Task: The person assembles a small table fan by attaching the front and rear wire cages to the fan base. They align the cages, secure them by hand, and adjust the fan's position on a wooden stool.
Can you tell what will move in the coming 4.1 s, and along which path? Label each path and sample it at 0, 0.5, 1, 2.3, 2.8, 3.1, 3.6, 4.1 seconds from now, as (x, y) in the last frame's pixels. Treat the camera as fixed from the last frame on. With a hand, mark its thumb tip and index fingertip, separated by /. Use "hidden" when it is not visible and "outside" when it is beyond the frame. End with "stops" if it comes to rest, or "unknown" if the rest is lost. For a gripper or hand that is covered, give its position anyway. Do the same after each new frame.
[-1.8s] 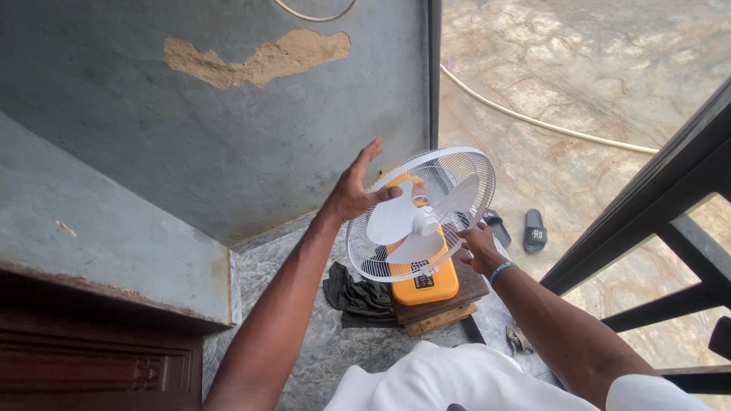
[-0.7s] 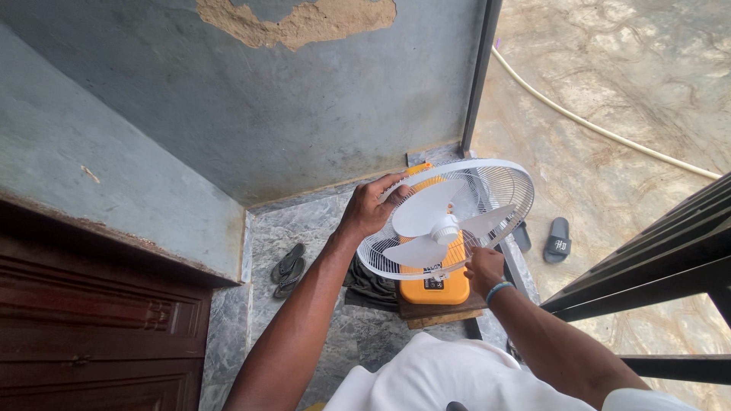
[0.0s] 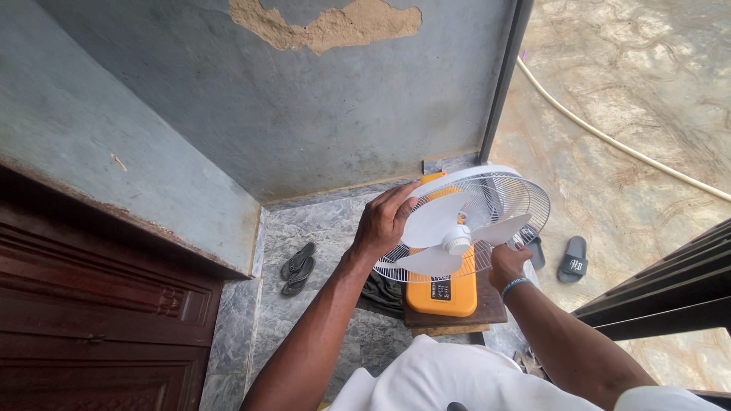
white plastic fan guard ring: (457, 224) (453, 228) (454, 233) (448, 238) (446, 234) (446, 230) (448, 230) (439, 231)
left hand: (416, 200)/(417, 183) (413, 202)/(416, 186) (412, 196)/(415, 182) (373, 232)/(367, 226) (364, 244)/(357, 238) (365, 243)/(357, 240) (369, 257)/(364, 258) (382, 278)/(378, 270)
right hand: (497, 245)/(517, 247) (535, 204)/(579, 169) (507, 209)/(521, 182) (527, 189)/(525, 180) (531, 199)/(531, 189) (531, 199)/(532, 189) (533, 219)/(538, 227) (502, 247)/(498, 247)

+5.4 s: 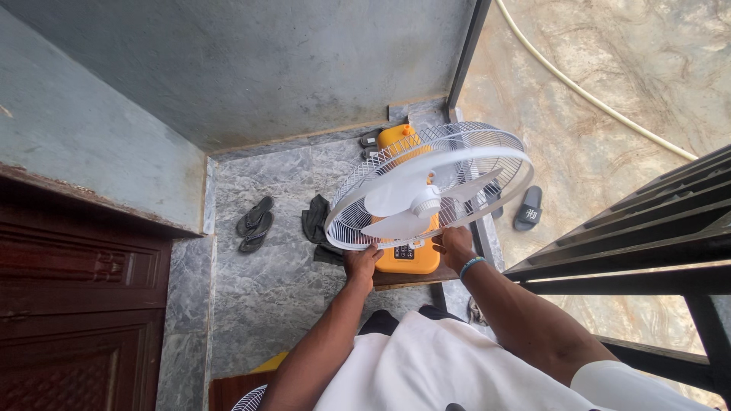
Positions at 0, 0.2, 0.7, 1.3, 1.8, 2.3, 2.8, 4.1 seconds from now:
left hand: (375, 245)/(372, 238) (376, 246)/(368, 235) (377, 245)/(373, 237) (354, 245)/(350, 246) (353, 222)/(346, 210) (375, 185)/(360, 182) (431, 150)/(408, 151) (517, 143)/(489, 130)
right hand: (447, 229)/(443, 226) (441, 233)/(443, 229) (425, 236)/(425, 229) (431, 236)/(439, 227) (432, 239)/(441, 230) (435, 237)/(441, 230) (437, 240)/(441, 235) (436, 240)/(445, 231)

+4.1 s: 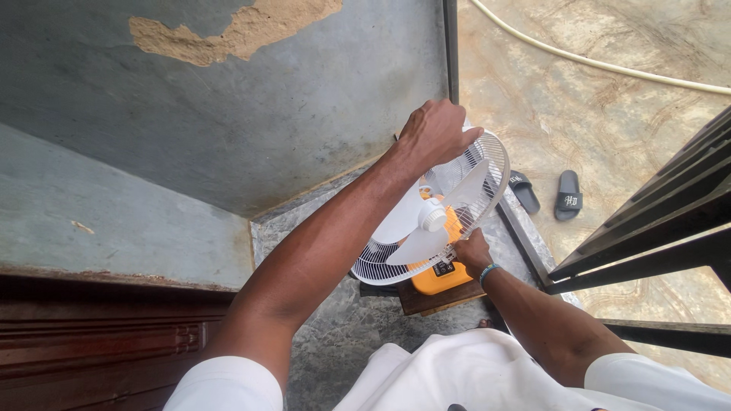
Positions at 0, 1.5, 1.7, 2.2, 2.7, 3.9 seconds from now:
white plastic fan guard ring: (429, 205) (429, 214) (423, 210) (423, 204) (428, 200) (423, 191)
left hand: (479, 133)/(454, 130) (508, 153)/(505, 150) (508, 149)/(504, 148) (399, 169)/(387, 151) (365, 263)/(346, 253) (345, 224)/(337, 217)
right hand: (454, 242)/(462, 232) (454, 241)/(466, 221) (452, 241)/(465, 220) (447, 234)/(458, 216) (449, 239)/(457, 231) (449, 237)/(456, 226)

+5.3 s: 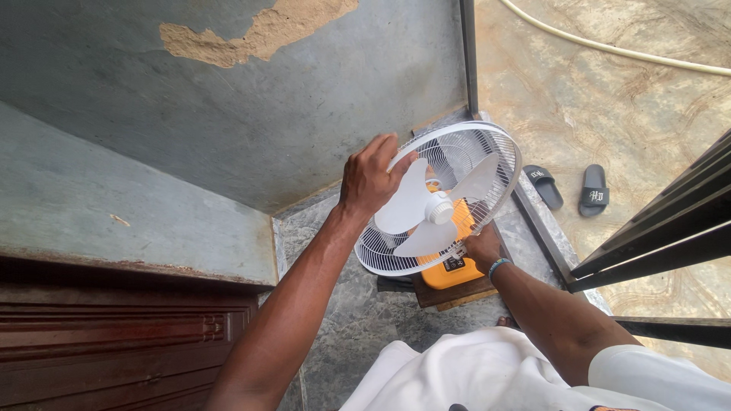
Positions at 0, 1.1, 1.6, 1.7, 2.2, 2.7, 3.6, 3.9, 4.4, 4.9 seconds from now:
left hand: (415, 155)/(396, 153) (444, 135)/(431, 134) (462, 130)/(452, 131) (461, 129)/(453, 133) (459, 131)/(456, 131) (467, 129)/(461, 129) (482, 135)/(475, 136) stops
right hand: (461, 233)/(473, 216) (463, 238)/(472, 218) (462, 238)/(470, 219) (462, 239)/(470, 221) (461, 234)/(471, 219) (463, 238)/(479, 223) (468, 219)/(478, 214) (488, 199)/(488, 208) (494, 197)/(499, 191) (502, 180)/(499, 185)

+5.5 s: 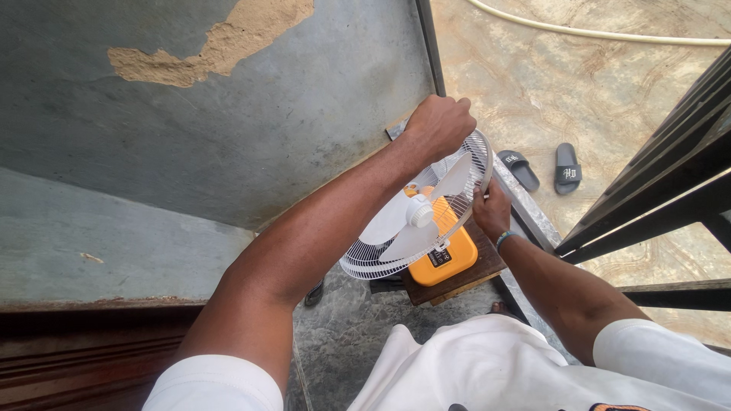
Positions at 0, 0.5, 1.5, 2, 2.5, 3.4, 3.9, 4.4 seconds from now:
left hand: (452, 133)/(449, 131) (455, 129)/(452, 130) (387, 171)/(382, 153) (401, 145)/(390, 143) (410, 139)/(389, 149) (422, 136)/(413, 131) (373, 184)/(365, 167) (354, 204)/(345, 184)
right hand: (476, 186)/(478, 184) (452, 228)/(450, 221) (453, 224)/(452, 217) (459, 211)/(454, 212) (474, 191)/(455, 213) (467, 192)/(455, 213) (466, 192)/(456, 210) (463, 196)/(464, 206)

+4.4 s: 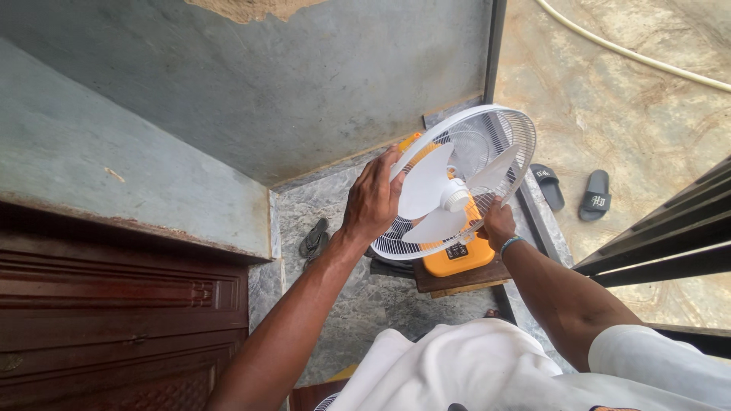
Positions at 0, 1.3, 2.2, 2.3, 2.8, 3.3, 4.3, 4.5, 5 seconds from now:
white plastic fan guard ring: (451, 183) (444, 190) stops
left hand: (401, 174)/(397, 151) (393, 177)/(391, 156) (399, 176)/(391, 163) (408, 166)/(393, 161) (409, 159)/(395, 155) (410, 162)/(404, 149) (442, 146)/(427, 145) (441, 147)/(428, 148) (449, 141)/(440, 139)
right hand: (495, 196)/(492, 207) (528, 144)/(527, 141) (519, 152)/(537, 159) (517, 153)/(533, 159) (527, 142)/(535, 146) (522, 142)/(527, 133) (536, 148)/(537, 139) (533, 143)/(538, 140) (489, 135)/(497, 110)

